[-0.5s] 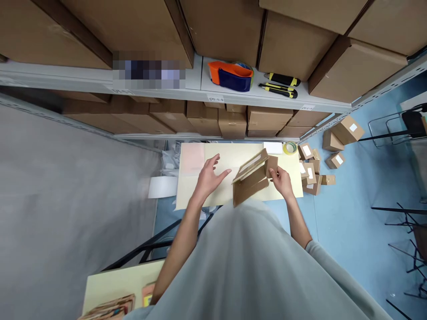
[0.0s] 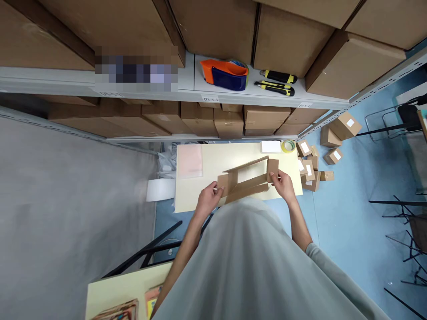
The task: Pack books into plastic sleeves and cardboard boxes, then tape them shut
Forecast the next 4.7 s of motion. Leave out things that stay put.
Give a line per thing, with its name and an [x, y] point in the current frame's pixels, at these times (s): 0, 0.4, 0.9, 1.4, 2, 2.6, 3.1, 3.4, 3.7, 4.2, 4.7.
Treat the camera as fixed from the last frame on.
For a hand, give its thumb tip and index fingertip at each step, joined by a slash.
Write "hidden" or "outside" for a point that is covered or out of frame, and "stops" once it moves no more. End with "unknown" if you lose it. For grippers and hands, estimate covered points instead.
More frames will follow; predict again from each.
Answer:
small brown cardboard box: [248, 180] [242, 177] [242, 178] [241, 175] [242, 177] [241, 174] [245, 178] [245, 172] [244, 167] [244, 171] [246, 172]
left hand: [223, 188]/[220, 192] [219, 178]/[218, 180] [228, 188]/[226, 181] [222, 181]/[217, 168] [225, 180]/[224, 172] [225, 175]/[222, 171] [228, 179]/[225, 176] [229, 175]/[226, 172] [229, 165]/[225, 164] [230, 171]/[225, 169] [232, 171]/[227, 170]
right hand: [270, 172]/[270, 177] [263, 182]/[264, 187] [254, 187]/[254, 177] [261, 179]/[262, 166] [260, 180]/[260, 174] [258, 174]/[261, 172] [261, 176]/[263, 174] [259, 169]/[261, 168] [258, 163]/[257, 162] [258, 168]/[258, 164] [260, 168]/[259, 165]

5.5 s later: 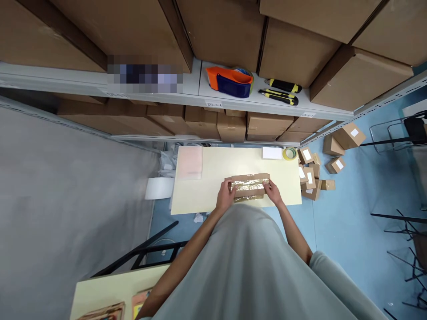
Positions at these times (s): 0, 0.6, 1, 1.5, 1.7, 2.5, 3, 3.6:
orange and blue tape dispenser: [230, 82] [230, 82] [231, 83] [229, 82] [231, 84] [252, 179] [250, 181] [251, 185]

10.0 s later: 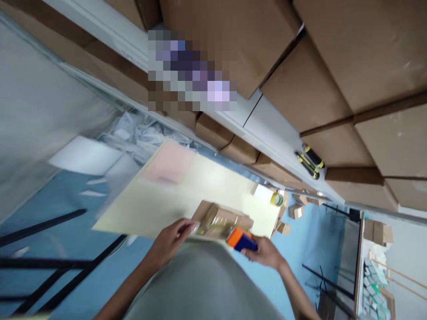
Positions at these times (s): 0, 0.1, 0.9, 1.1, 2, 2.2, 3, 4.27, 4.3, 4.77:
small brown cardboard box: [222, 222] [222, 222] [222, 222] [222, 222] [229, 226] [229, 226] [234, 228] [224, 222] [223, 222] [226, 225]
orange and blue tape dispenser: [242, 240] [244, 240] [254, 248] [250, 243] [251, 242] [255, 245] [281, 248] [283, 207] [284, 203] [280, 141]
left hand: [195, 225]/[195, 228] [198, 226]/[197, 228] [211, 227]/[206, 225] [214, 224]/[209, 225] [235, 244]/[234, 213] [231, 239]/[233, 212] [237, 243]/[233, 212] [212, 236]/[221, 210] [212, 237]/[222, 211] [215, 241]/[223, 215]
right hand: [241, 253]/[243, 246] [244, 253]/[248, 250] [249, 259]/[259, 261] [244, 252]/[255, 255] [244, 250]/[252, 251] [250, 255]/[259, 256] [278, 260]/[281, 255] [280, 216]/[284, 208] [282, 213]/[285, 204] [279, 152]/[284, 144]

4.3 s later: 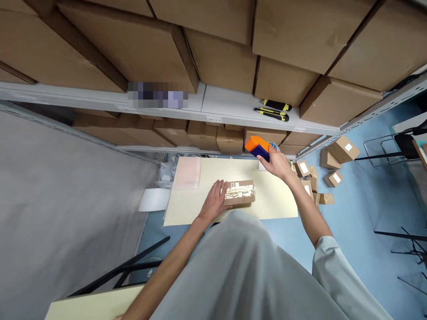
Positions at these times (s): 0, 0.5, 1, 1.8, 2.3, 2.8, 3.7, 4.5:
orange and blue tape dispenser: [260, 148] [228, 103] stops
left hand: [231, 203]/[227, 182] [235, 206]/[231, 185] [236, 206]/[231, 185] [229, 198]/[220, 189] [233, 195]/[228, 192] [231, 191]/[226, 189] [243, 210]/[244, 194] [229, 203]/[221, 194]
right hand: [259, 155]/[266, 151] [231, 112]/[236, 105] [229, 153]/[230, 135] [255, 196]/[259, 187] [252, 192]/[260, 188] [259, 191]/[263, 185] [242, 207]/[243, 195] [256, 198]/[264, 188]

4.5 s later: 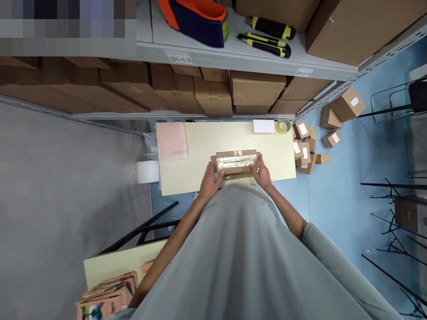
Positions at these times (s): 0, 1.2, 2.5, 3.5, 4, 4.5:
small brown cardboard box: [237, 163] [238, 155] [237, 153] [237, 160] stops
left hand: [223, 171]/[213, 162] [213, 158]/[215, 158] [217, 171]/[218, 166] [219, 167]/[220, 172] [225, 178]/[216, 159] [222, 174]/[215, 155]
right hand: [252, 164]/[259, 153] [262, 152]/[260, 153] [255, 165]/[253, 165] [257, 160]/[257, 162] [252, 165]/[250, 147] [253, 149]/[249, 146]

